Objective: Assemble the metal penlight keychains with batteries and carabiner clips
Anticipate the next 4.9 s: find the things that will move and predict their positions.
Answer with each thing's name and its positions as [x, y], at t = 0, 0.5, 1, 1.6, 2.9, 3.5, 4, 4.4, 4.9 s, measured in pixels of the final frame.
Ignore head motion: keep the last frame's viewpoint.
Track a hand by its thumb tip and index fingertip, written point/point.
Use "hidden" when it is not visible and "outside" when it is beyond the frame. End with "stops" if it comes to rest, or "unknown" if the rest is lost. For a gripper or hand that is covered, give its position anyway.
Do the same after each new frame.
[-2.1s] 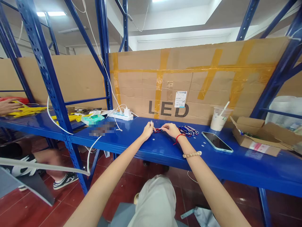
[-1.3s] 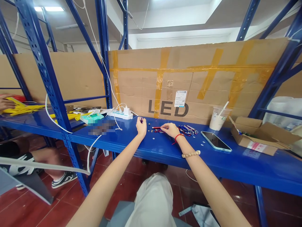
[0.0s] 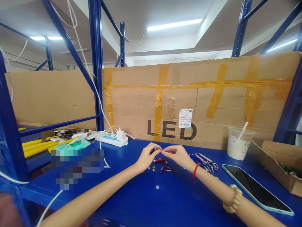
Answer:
purple metal penlight: [153, 150] [156, 151] [164, 160] [166, 165] [151, 151] [161, 159] [162, 159] [165, 164] [165, 164]
left hand: [160, 149]/[162, 151] [164, 151]/[165, 152] [169, 161]/[170, 163] [173, 165]/[172, 171] [161, 154]/[160, 153] [172, 161]/[169, 166] [173, 161]/[172, 159] [174, 164]/[172, 169] [174, 164]/[173, 170]
right hand: [162, 152]/[161, 154] [174, 184]/[168, 176] [172, 169]/[167, 169] [173, 166]/[170, 167] [171, 164]/[168, 158] [170, 164]/[170, 164] [173, 161]/[173, 162] [173, 162]/[172, 162] [173, 163]/[170, 163]

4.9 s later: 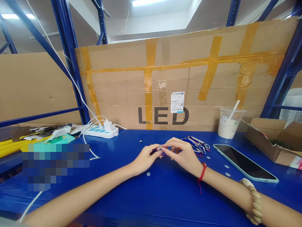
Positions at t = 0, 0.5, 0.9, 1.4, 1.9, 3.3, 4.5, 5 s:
purple metal penlight: [155, 150] [152, 145] [136, 134] [139, 139] [148, 143] [153, 144] [153, 146] [154, 147]
left hand: [165, 150]/[164, 155] [160, 142]/[161, 147] [139, 131]/[140, 138] [142, 144]/[140, 142] [161, 147]/[152, 142] [157, 143]/[158, 148] [162, 145]/[161, 147] [163, 148]/[162, 149]
right hand: [163, 148]/[161, 149] [163, 148]/[160, 146] [167, 142]/[164, 141] [164, 145]/[161, 145] [161, 151]/[160, 144] [160, 154]/[161, 153] [164, 144]/[161, 144] [163, 146]/[160, 147]

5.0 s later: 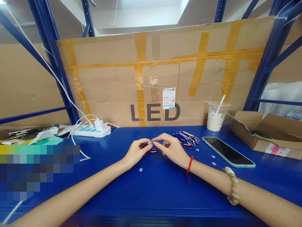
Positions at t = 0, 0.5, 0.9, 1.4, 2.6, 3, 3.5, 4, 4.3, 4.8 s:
purple metal penlight: [146, 144] [147, 145] [148, 146] [150, 152] [143, 137] [143, 141] [143, 142] [146, 144] stops
purple carabiner clip with end cap: [153, 151] [153, 151] [153, 151] [153, 151] [153, 151] [151, 149] [155, 148] [158, 152] [158, 153] [159, 154]
left hand: [155, 144]/[154, 145] [154, 146]/[155, 146] [154, 145]/[157, 149] [154, 152]/[156, 155] [145, 135]/[146, 146] [152, 139]/[146, 146] [151, 140]/[146, 146] [155, 144]/[148, 149] stops
right hand: [154, 142]/[152, 143] [154, 141]/[153, 142] [154, 143]/[154, 144] [155, 151]/[157, 152] [155, 151]/[156, 154] [154, 149]/[152, 150] [153, 151]/[149, 147] [154, 154]/[156, 156] [154, 155]/[156, 155] [154, 155]/[157, 158]

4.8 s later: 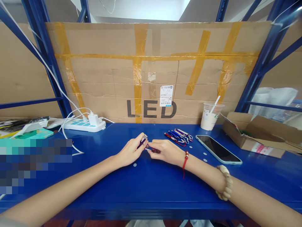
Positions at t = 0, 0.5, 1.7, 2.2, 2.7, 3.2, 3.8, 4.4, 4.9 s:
purple metal penlight: [142, 141] [141, 141] [141, 140] [142, 141] [141, 141] [144, 145] [143, 144] [143, 148] [142, 145]
purple carabiner clip with end cap: [154, 150] [155, 147] [153, 148] [154, 149] [156, 138] [153, 139] [153, 141] [154, 145] [154, 144]
left hand: [149, 141]/[144, 146] [150, 140]/[143, 143] [148, 141]/[141, 144] [149, 142]/[142, 147] [150, 143]/[141, 145] [152, 150]/[143, 149] [145, 147]/[144, 150] [145, 151]/[145, 152] [144, 148]/[143, 150]
right hand: [149, 151]/[151, 153] [150, 146]/[153, 152] [148, 150]/[152, 155] [148, 149]/[154, 157] [153, 138]/[151, 142] [152, 140]/[146, 138] [148, 145]/[145, 133] [146, 149]/[142, 136] [146, 150]/[146, 141]

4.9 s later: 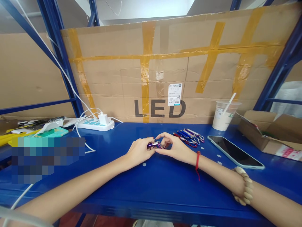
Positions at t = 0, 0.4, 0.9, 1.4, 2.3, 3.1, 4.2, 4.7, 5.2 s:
purple metal penlight: [151, 145] [153, 148] [174, 137] [176, 134] hidden hidden hidden hidden hidden
red metal penlight: [148, 138] [148, 138] [148, 138] [148, 139] [133, 129] [131, 129] [131, 129] [135, 129] [135, 130]
left hand: [154, 148]/[152, 149] [155, 150]/[156, 149] [157, 147]/[154, 137] [146, 138]/[145, 134] [139, 129]/[137, 128] [140, 130]/[141, 134] [142, 129]/[139, 135] [142, 129]/[140, 136] [143, 130]/[141, 136]
right hand: [156, 150]/[156, 141] [157, 149]/[151, 137] [176, 139]/[176, 142] [172, 131]/[168, 131] [150, 161]/[143, 147] [148, 158]/[139, 148] [153, 138]/[153, 134] [228, 107]/[224, 105] unknown

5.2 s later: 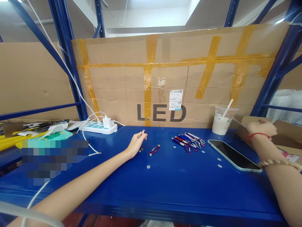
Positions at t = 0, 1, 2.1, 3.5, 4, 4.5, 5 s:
red metal penlight: [142, 134] [149, 138] [148, 139] [135, 129] [141, 140] [144, 139] [140, 135]
left hand: [146, 134]/[145, 140] [152, 133]/[153, 142] [155, 138]/[155, 139] [143, 132]/[140, 133] [148, 151]/[145, 143] [156, 147]/[147, 140] [153, 135]/[144, 136]

